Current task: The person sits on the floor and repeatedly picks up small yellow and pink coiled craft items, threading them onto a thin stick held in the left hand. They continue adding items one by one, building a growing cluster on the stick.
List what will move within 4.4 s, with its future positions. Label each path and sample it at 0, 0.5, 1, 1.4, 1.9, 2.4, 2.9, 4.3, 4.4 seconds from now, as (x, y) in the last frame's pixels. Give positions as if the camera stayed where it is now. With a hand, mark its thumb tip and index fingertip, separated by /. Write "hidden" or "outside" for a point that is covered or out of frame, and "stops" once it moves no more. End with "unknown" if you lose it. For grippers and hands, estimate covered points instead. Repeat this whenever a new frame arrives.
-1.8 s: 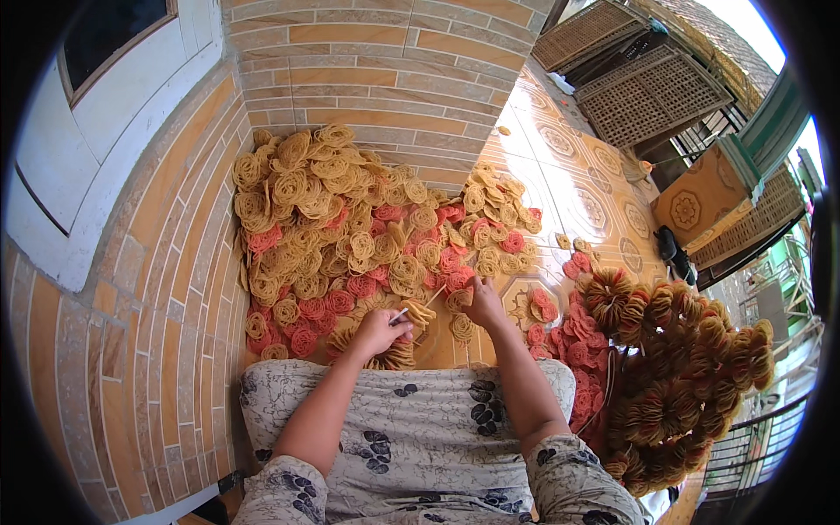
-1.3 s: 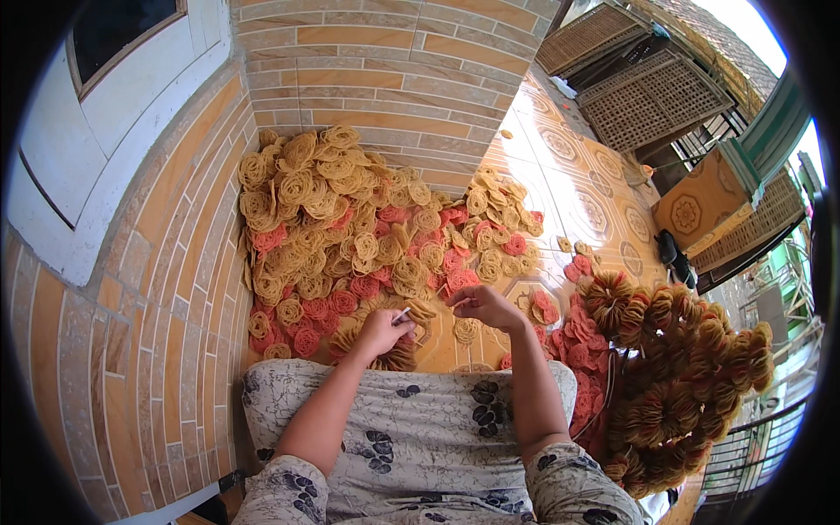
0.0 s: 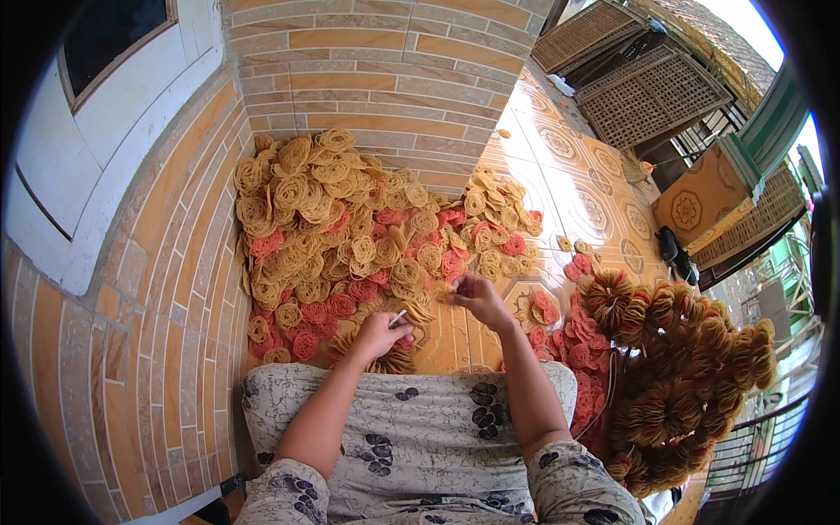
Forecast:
string of yellow and pink coils with threading stick: (381, 352) (382, 345) (384, 350) (383, 348) (383, 350) (380, 350) (382, 349) (412, 311) (415, 307)
pink coil: hidden hidden hidden hidden (457, 284) (444, 272) hidden hidden hidden
left hand: (411, 328)/(408, 330) (388, 311)/(386, 313) (396, 313)/(395, 315) (394, 314)/(393, 316) (405, 318)/(404, 321) (408, 320)/(407, 324) (408, 319)/(406, 321) (279, 297)/(294, 306) (280, 299)/(294, 308)
right hand: (448, 299)/(449, 292) (421, 273)/(427, 266) (427, 275)/(431, 271) (424, 275)/(432, 270) (454, 287)/(460, 274) (455, 267)/(448, 269) (471, 284)/(479, 282) (531, 278)/(531, 280) (529, 282)/(528, 285)

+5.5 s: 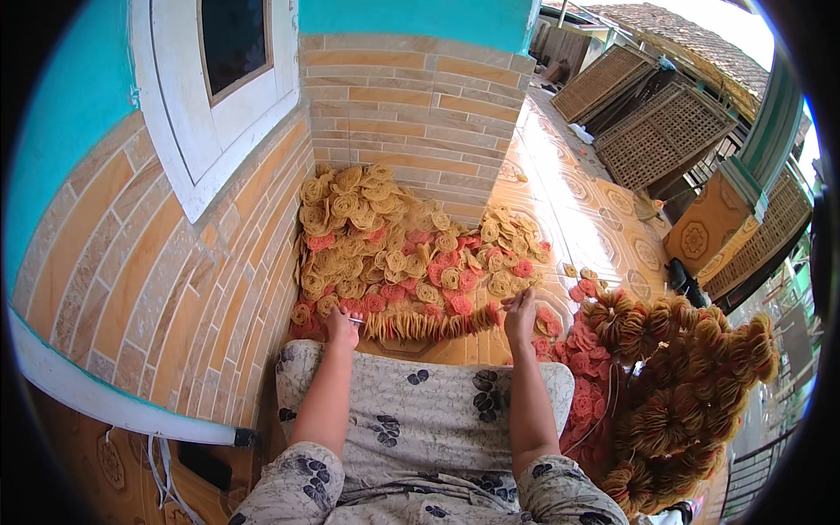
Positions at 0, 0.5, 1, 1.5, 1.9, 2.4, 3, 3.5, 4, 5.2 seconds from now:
string of yellow and pink coils with threading stick: (427, 325) (415, 352) (417, 341) (414, 345) (413, 345) (412, 347) (413, 349) (413, 346) (414, 344) (419, 328)
pink coil: hidden hidden hidden (472, 277) (474, 279) (464, 275) (446, 311) hidden hidden hidden
left hand: (328, 304)/(342, 311) (389, 290)/(392, 300) (454, 324)/(452, 322) (439, 313)/(441, 314) (443, 314)/(446, 315) (443, 313)/(444, 313) (443, 314)/(445, 316) (448, 315)/(449, 315) (449, 320)/(448, 320) (318, 306)/(331, 304)
right hand: (520, 290)/(518, 293) (469, 302)/(467, 306) (456, 303)/(456, 306) (468, 290)/(474, 283) (477, 285)/(481, 281) (472, 278)/(473, 280) (479, 275)/(482, 268) (475, 275)/(475, 275) (479, 275)/(474, 281) (511, 298)/(511, 301)

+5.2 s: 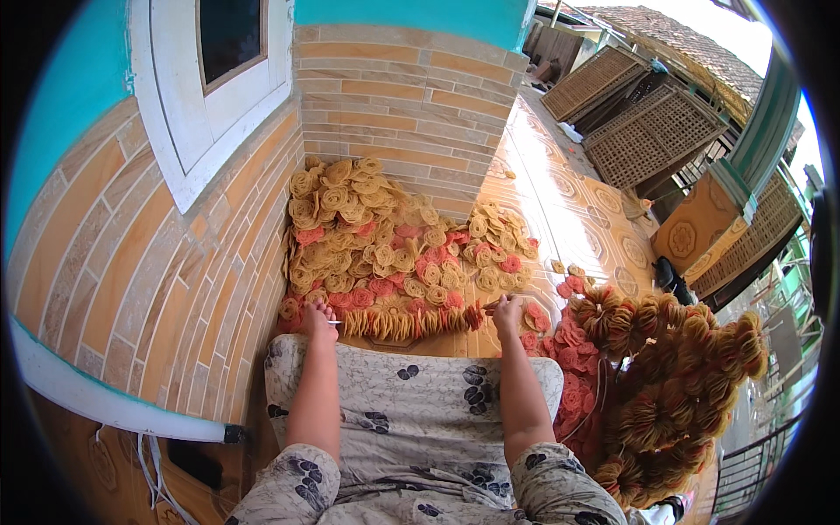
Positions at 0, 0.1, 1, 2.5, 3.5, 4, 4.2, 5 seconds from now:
left hand: (306, 301)/(319, 298) (309, 302)/(318, 299) (325, 301)/(333, 299) (318, 305)/(329, 301) (310, 307)/(319, 305) stops
right hand: (499, 293)/(499, 296) (489, 299)/(489, 302) (490, 295)/(497, 294) (488, 318)/(489, 315) (486, 314)/(487, 316) (489, 304)/(490, 308) (492, 303)/(493, 302) (496, 296)/(494, 294)

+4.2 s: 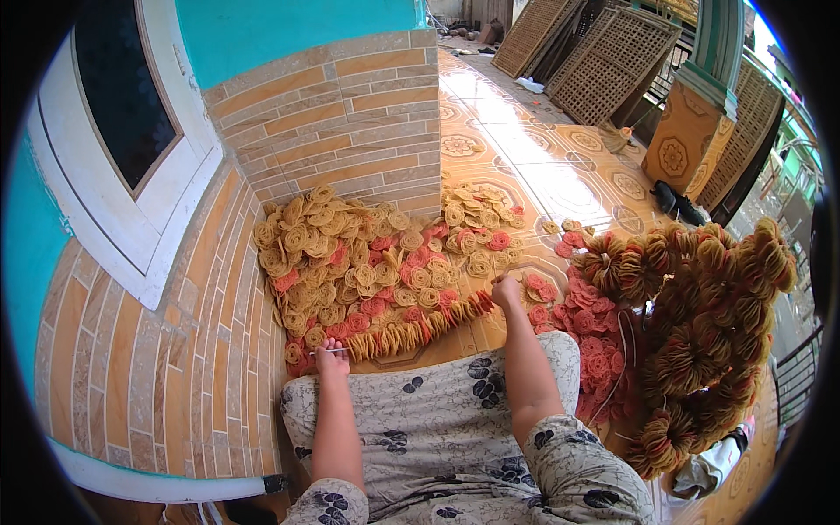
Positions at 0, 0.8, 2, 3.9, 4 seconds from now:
left hand: (316, 345)/(324, 340) (313, 347)/(322, 341) (338, 343)/(335, 339) (334, 332)/(336, 326) (333, 330)/(336, 324)

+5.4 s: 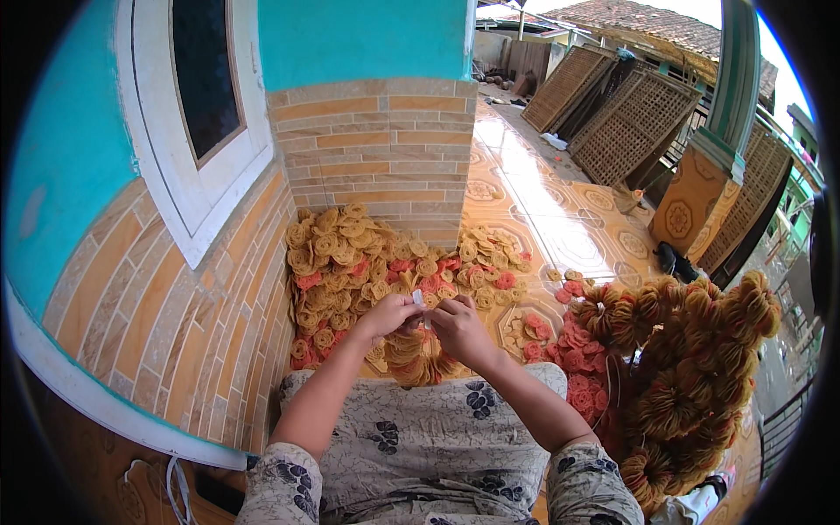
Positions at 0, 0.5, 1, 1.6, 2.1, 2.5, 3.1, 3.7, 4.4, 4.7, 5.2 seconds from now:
string of yellow and pink coils with threading stick: (417, 354) (426, 344) (435, 351) (442, 346) (428, 355) (426, 361) (420, 361) (415, 363) stops
left hand: (425, 304)/(425, 317) (425, 305)/(413, 300) (426, 330)/(419, 338) (425, 361)/(418, 372) (423, 327)/(424, 335) (426, 336)/(421, 336) (415, 342)/(412, 342) (401, 343)/(395, 341) (401, 349)/(394, 346) (401, 348)/(393, 345) (404, 344)/(400, 340)
right hand: (426, 318)/(435, 319) (429, 314)/(430, 316) (450, 310)/(447, 316) (463, 327)/(465, 332) (437, 321)/(441, 320) (430, 327)/(428, 322) (424, 334)/(421, 330) (422, 349)/(420, 348) (414, 342)/(415, 341) (408, 343)/(411, 347) (414, 338)/(419, 338)

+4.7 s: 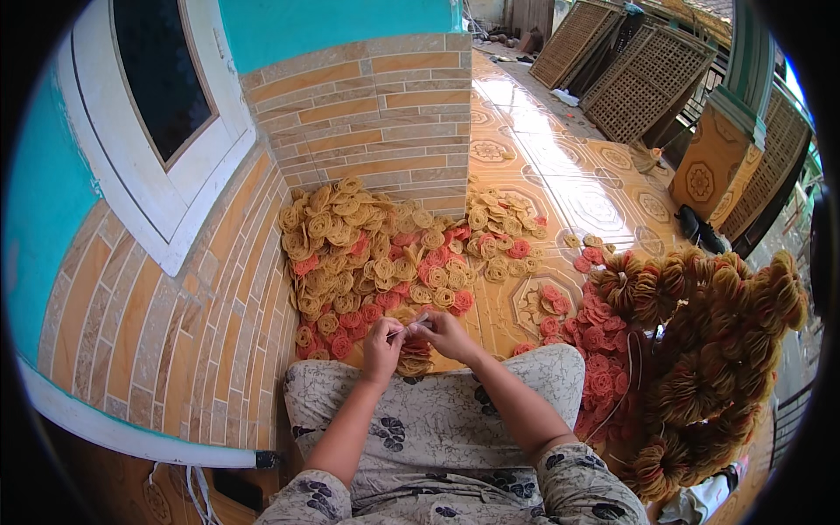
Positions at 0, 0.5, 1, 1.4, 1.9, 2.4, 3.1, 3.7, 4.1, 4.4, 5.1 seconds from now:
left hand: (406, 331)/(397, 329) (408, 328)/(403, 325) (405, 328)/(402, 325) (406, 329)/(402, 327) (407, 337)/(404, 330) (403, 335)/(402, 327) (401, 330)/(396, 335) (393, 334)/(389, 342) (389, 341)/(381, 347) (386, 345)/(380, 352) (374, 353)/(372, 360)
right hand: (413, 326)/(417, 330) (419, 322)/(425, 320) (419, 322)/(422, 319) (420, 324)/(423, 321) (421, 322)/(424, 320) (417, 328)/(421, 327) (424, 320)/(427, 320) (432, 319)/(433, 327) (432, 324)/(439, 326) (431, 323)/(439, 324) (452, 328)/(458, 330)

